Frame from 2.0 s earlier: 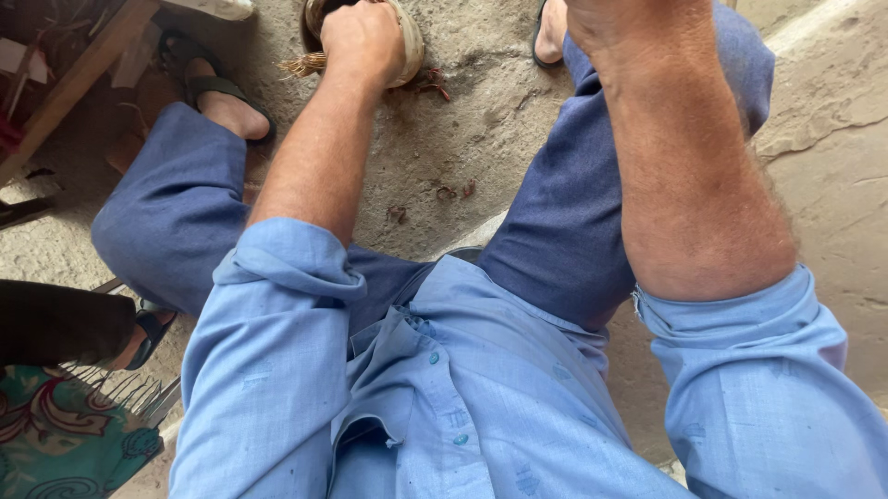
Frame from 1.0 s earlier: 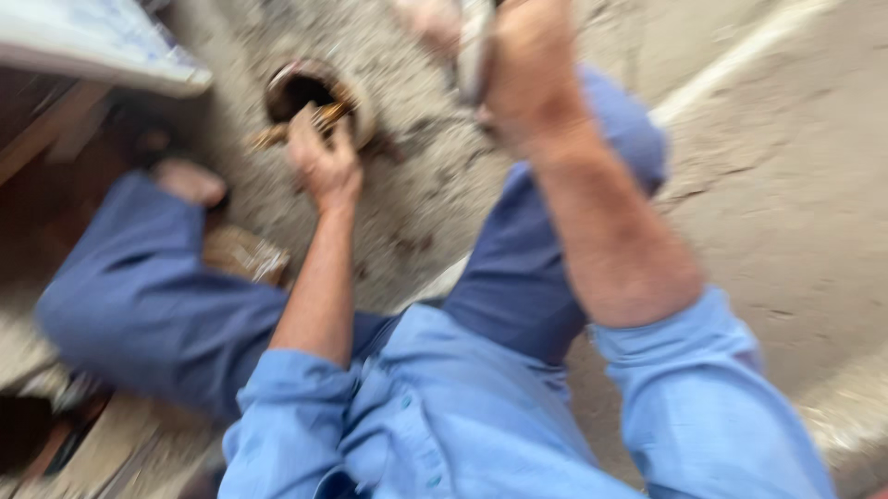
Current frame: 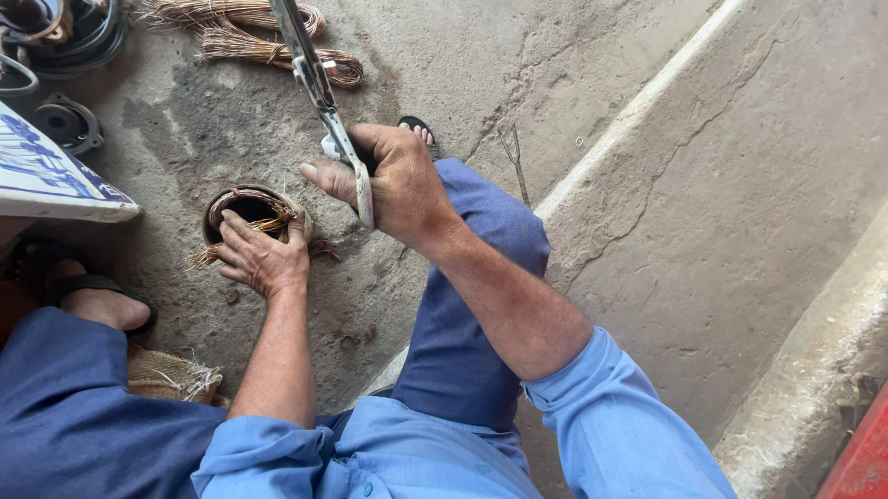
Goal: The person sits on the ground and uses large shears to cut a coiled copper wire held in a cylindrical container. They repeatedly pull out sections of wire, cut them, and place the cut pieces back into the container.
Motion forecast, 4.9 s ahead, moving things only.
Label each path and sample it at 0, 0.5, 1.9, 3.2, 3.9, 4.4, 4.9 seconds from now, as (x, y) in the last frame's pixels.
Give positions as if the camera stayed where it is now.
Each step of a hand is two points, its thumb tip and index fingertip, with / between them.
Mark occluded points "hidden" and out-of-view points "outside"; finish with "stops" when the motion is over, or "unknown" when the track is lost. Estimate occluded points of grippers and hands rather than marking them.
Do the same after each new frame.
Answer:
large metal shears: (326, 111) (300, 129) (344, 281) (327, 307) (312, 306) (318, 291) (325, 284)
metal cylinder with coiled copper wire: (255, 227) (249, 225) (266, 213) (267, 207) (270, 208) (266, 214) (263, 216)
left hand: (306, 213)/(224, 216) (297, 205)/(239, 194) (253, 233)/(240, 254) (271, 232)/(272, 228) (275, 256)/(271, 230) (272, 249)/(264, 218) (271, 250)/(271, 221)
right hand: (309, 173)/(334, 180) (289, 185)/(311, 183) (368, 310)/(374, 327) (348, 324)/(352, 358) (332, 312)/(336, 354) (310, 333)/(343, 335) (317, 335)/(330, 288)

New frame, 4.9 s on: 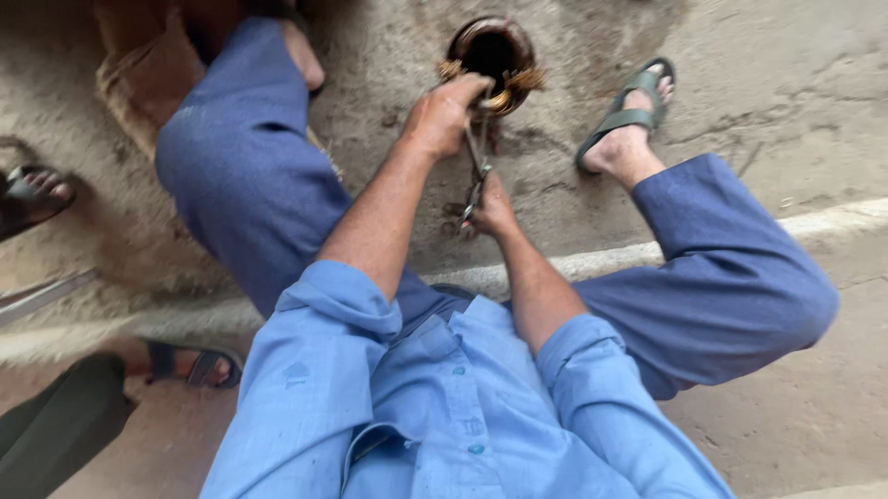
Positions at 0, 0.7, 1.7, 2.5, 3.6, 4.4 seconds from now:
large metal shears: (479, 166) (482, 114) (481, 127) (482, 113) stops
left hand: (468, 102)/(490, 76) (485, 152)/(478, 146) (489, 170)/(492, 168) (490, 157)/(492, 149) (492, 158)/(496, 158) (487, 150)/(490, 151)
right hand: (442, 205)/(478, 172) (449, 140)/(465, 161) (456, 157)/(470, 168) (455, 139)/(468, 157) stops

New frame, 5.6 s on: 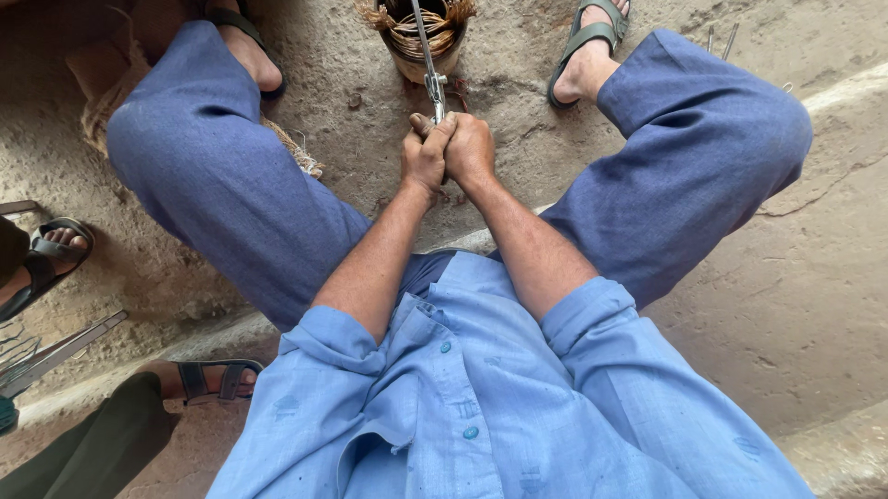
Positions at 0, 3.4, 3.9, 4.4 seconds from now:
large metal shears: (434, 86) hidden (561, 53) (603, 54)
left hand: (448, 116)/(449, 129) (412, 56)/outside (443, 15)/(438, 21) (387, 47)/(381, 47)

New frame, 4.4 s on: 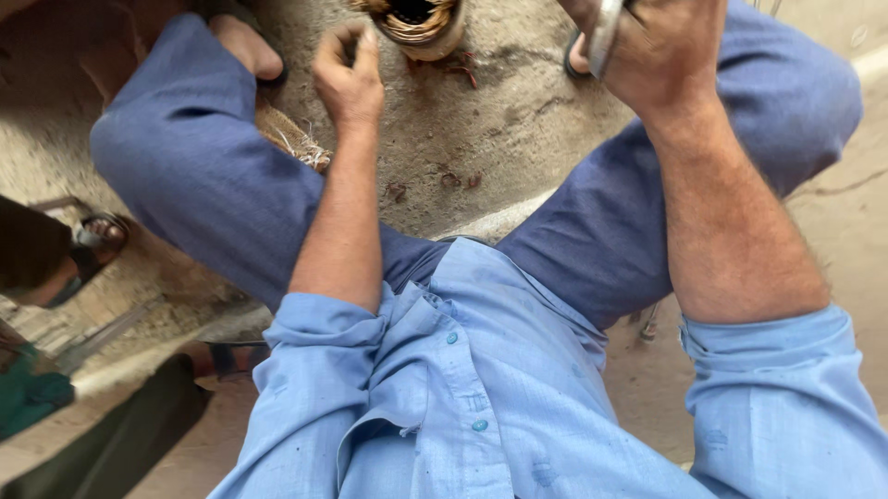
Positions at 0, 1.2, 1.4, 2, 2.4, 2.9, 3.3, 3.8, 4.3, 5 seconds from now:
large metal shears: (605, 30) (516, 82) (490, 93) (464, 83) (443, 52) (455, 61) (443, 52) (439, 64) (435, 58) (436, 77)
left hand: (378, 27)/(373, 27) (479, 53)/(482, 59) (473, 48)/(470, 64) (440, 33)/(455, 46) (474, 84)/(478, 85) (483, 96)/(480, 100) (466, 86)/(480, 102) (458, 102)/(466, 108) (456, 91)/(468, 101) (455, 112)/(461, 120)
right hand: outside/(582, 30) (502, 145)/(561, 112) (479, 141)/(521, 146) (446, 105)/(453, 124) (430, 79)/(441, 104) (448, 101)/(451, 119) (429, 77)/(440, 103) (421, 102)/(448, 128) (417, 94)/(442, 118) (425, 113)/(448, 136)

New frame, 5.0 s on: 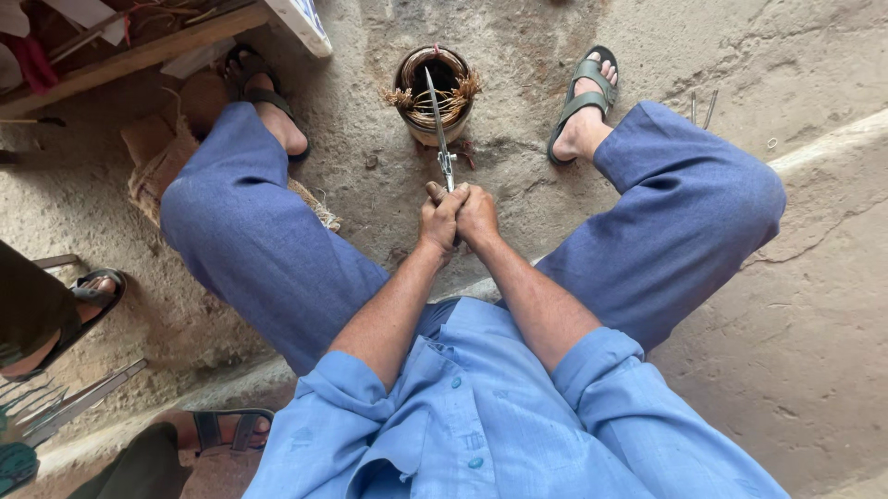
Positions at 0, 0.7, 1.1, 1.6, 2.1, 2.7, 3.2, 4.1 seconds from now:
large metal shears: (445, 158) (447, 158) (446, 157) (445, 149) (448, 163) (448, 143) (451, 147) (665, 97)
right hand: (435, 186)/(453, 207) (449, 183)/(458, 200) (429, 187)/(451, 207) (435, 174)/(450, 191) (430, 193)/(452, 205) (430, 174)/(452, 193) (452, 169)/(456, 186) (609, 100)/(642, 107)

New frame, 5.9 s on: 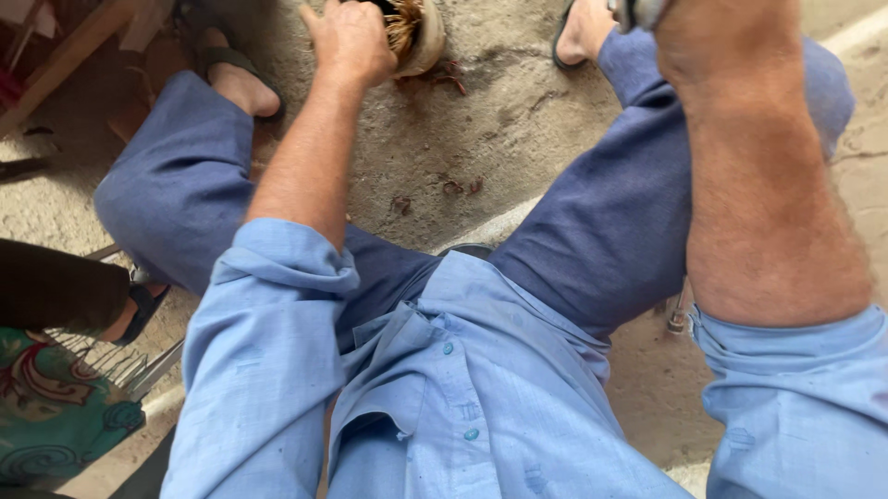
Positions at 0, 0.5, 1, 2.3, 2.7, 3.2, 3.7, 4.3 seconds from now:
large metal shears: hidden hidden outside (475, 142) (459, 137) (487, 82) (448, 113) (429, 124)
metal cylinder with coiled copper wire: (395, 35) (389, 31) (398, 28) (404, 1) (394, 5) (392, 14) stops
left hand: (379, 55)/(368, 24) (421, 12)/(381, 5) (421, 9)/outside outside (342, 19)/(334, 27) (386, 58)/(430, 80) (433, 38)/(438, 72) (430, 75)/(409, 73)

